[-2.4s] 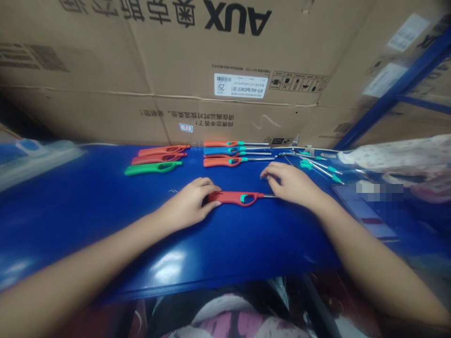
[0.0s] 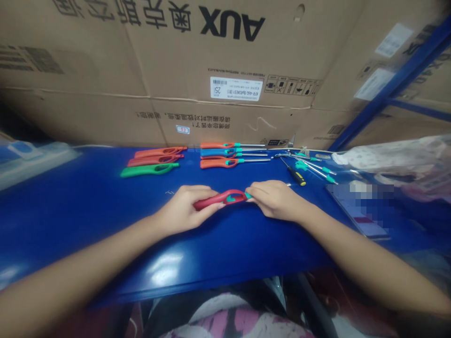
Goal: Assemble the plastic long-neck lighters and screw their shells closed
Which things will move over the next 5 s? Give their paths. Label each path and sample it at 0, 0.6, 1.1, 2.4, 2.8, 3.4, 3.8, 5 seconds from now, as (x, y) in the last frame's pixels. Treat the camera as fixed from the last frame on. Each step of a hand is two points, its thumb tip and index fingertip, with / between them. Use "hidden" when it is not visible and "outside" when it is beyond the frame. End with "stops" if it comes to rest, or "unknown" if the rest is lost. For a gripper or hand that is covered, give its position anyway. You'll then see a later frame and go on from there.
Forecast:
red long-neck lighter: (227, 197) (231, 196) (232, 201) (241, 211) (240, 209) (242, 211) (250, 210) (250, 207)
black and yellow screwdriver: (295, 175) (295, 175) (295, 175) (212, 166) (193, 163) (203, 163) (257, 158) (254, 172)
tiny silver screw: hidden hidden hidden (167, 194) (167, 194) (175, 192) (222, 186) (230, 203)
left hand: (223, 206)/(224, 203) (224, 205)/(227, 190) (215, 210)/(218, 197) (219, 218)/(225, 205) (224, 220)/(226, 211) (225, 222)/(228, 208) (232, 231)/(232, 209) (231, 209)/(230, 207)
right hand: (250, 198)/(246, 195) (252, 192)/(252, 191) (257, 196)/(254, 189) (210, 167)/(214, 163) (190, 156)/(201, 156) (204, 153)/(213, 153) (259, 144)/(262, 149) (263, 149)/(260, 160)

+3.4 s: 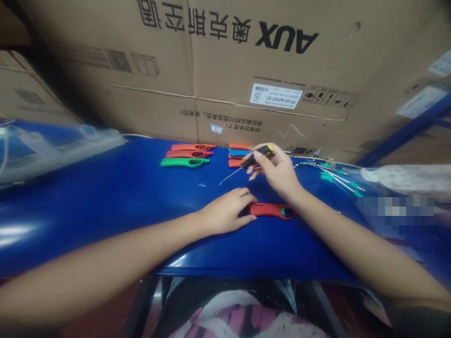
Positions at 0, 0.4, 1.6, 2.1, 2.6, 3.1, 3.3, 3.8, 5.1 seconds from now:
red long-neck lighter: (273, 210) (281, 210) (282, 207) (281, 208) (281, 208) (281, 208) (280, 208) (280, 207) (275, 209)
black and yellow screwdriver: (250, 161) (296, 163) (291, 175) (291, 176) (290, 176) (300, 181) (301, 180) (297, 183) (290, 183)
tiny silver screw: (221, 183) (260, 184) (263, 201) (263, 202) (263, 202) (266, 203) (267, 203) (268, 208) (269, 204)
left hand: (255, 218)/(258, 206) (263, 227)/(261, 207) (263, 206)/(262, 205) (263, 204)/(261, 207) (263, 204)/(261, 208) (264, 207)/(262, 211) (264, 208)/(262, 212) (265, 213)/(266, 214) (260, 216)/(265, 205)
right hand: (253, 152)/(255, 152) (301, 150)/(300, 154) (305, 155)/(296, 164) (303, 157)/(296, 164) (303, 158)/(296, 165) (302, 168)/(315, 152) (299, 182)/(310, 154) (290, 194)/(304, 162) (284, 194)/(301, 159)

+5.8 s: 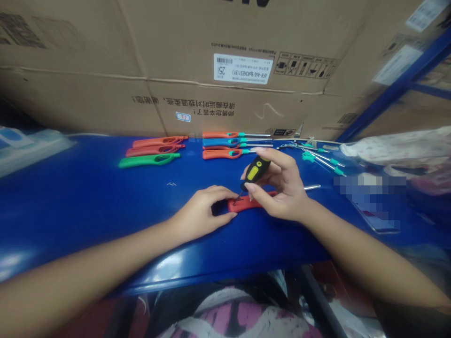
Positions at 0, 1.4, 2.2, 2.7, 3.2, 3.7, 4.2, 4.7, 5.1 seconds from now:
black and yellow screwdriver: (252, 177) (246, 175) (257, 186) (245, 186) (248, 187) (247, 186) (242, 183) (246, 190) (247, 186)
right hand: (249, 190)/(256, 151) (245, 163)/(238, 147) (252, 180)/(245, 162) (257, 177)/(229, 158) (247, 181)/(238, 164) (245, 183)/(236, 161) (255, 171)/(232, 154) (248, 185)/(235, 168) (249, 176)/(240, 162)

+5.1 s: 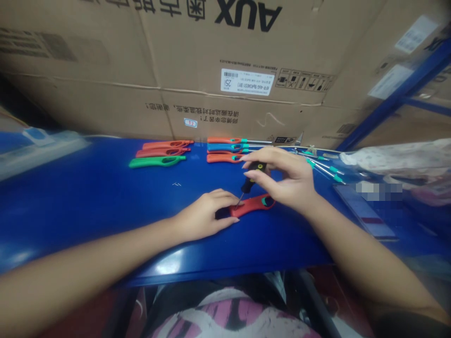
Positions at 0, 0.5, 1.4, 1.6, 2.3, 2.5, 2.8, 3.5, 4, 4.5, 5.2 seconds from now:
black and yellow screwdriver: (248, 184) (248, 186) (247, 183) (248, 185) (247, 185) (248, 185) (247, 184) (247, 185) (244, 185) (256, 183) (303, 146)
left hand: (238, 220)/(246, 206) (238, 221)/(245, 206) (239, 220)/(245, 204) (238, 221)/(245, 205) (238, 220)/(244, 204) (239, 220)/(244, 204) (239, 220)/(244, 204) (238, 219)/(242, 205) (238, 219)/(243, 205) (239, 218)/(242, 208) (232, 211)/(235, 195)
right hand: (250, 175)/(242, 162) (247, 185)/(240, 165) (262, 175)/(237, 162) (249, 182)/(240, 167) (248, 178)/(239, 169) (250, 175)/(240, 165) (250, 173)/(243, 169) (242, 190)/(232, 171) (244, 184)/(232, 162) (237, 194)/(237, 176) (288, 147)/(291, 145)

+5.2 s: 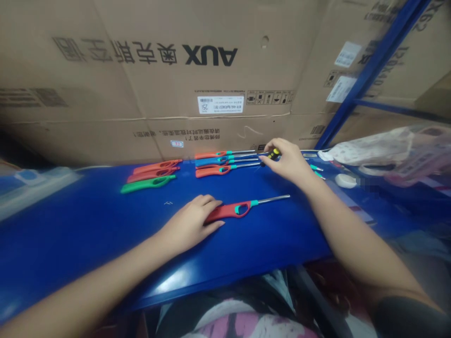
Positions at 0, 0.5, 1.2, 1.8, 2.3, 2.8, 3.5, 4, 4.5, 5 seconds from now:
red long-neck lighter: (234, 210) (218, 181) (216, 169) stops
black and yellow screwdriver: (269, 155) (291, 181) (297, 183) (288, 182) stops
green lighter shell half: (147, 183) (147, 183) (147, 183) (147, 183) (143, 182) (141, 186) (221, 217) (226, 195) (224, 220) (226, 216)
green lighter shell half: hidden hidden hidden hidden hidden hidden (224, 223) (227, 206) (221, 200) (223, 201)
left hand: (222, 221)/(224, 205) (209, 186)/(207, 181) (208, 168)/(207, 164) (179, 170)/(175, 168) (152, 188)/(149, 184) (146, 193)/(145, 185) (219, 228)/(228, 213) (218, 213)/(221, 192) (218, 208)/(218, 191) (218, 217)/(224, 205)
right hand: (263, 156)/(266, 153) (288, 184)/(278, 178) (291, 183)/(282, 178) (276, 171)/(271, 171) (258, 182)/(253, 184) (253, 185)/(252, 188) (238, 231)/(233, 219) (241, 185)/(245, 191) (240, 212)/(252, 209) (240, 209)/(239, 207)

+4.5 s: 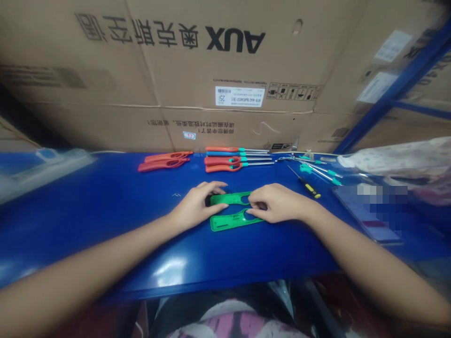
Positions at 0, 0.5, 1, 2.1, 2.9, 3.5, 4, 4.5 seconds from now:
thin lighter tube with wire: hidden hidden hidden hidden (301, 156) (298, 145) (274, 155) (250, 185)
left hand: (227, 206)/(229, 188) (227, 216)/(234, 204) (224, 211)/(231, 204) (232, 224)/(242, 206) (231, 219)/(239, 208) (230, 221)/(240, 212) (222, 208)/(232, 197) (232, 196)/(239, 186)
right hand: (250, 213)/(264, 212) (250, 210)/(249, 208) (248, 209)/(247, 207) (317, 168)/(315, 165) (311, 158)/(307, 156) (306, 150)/(304, 149) (278, 161)/(279, 158) (261, 189)/(264, 189)

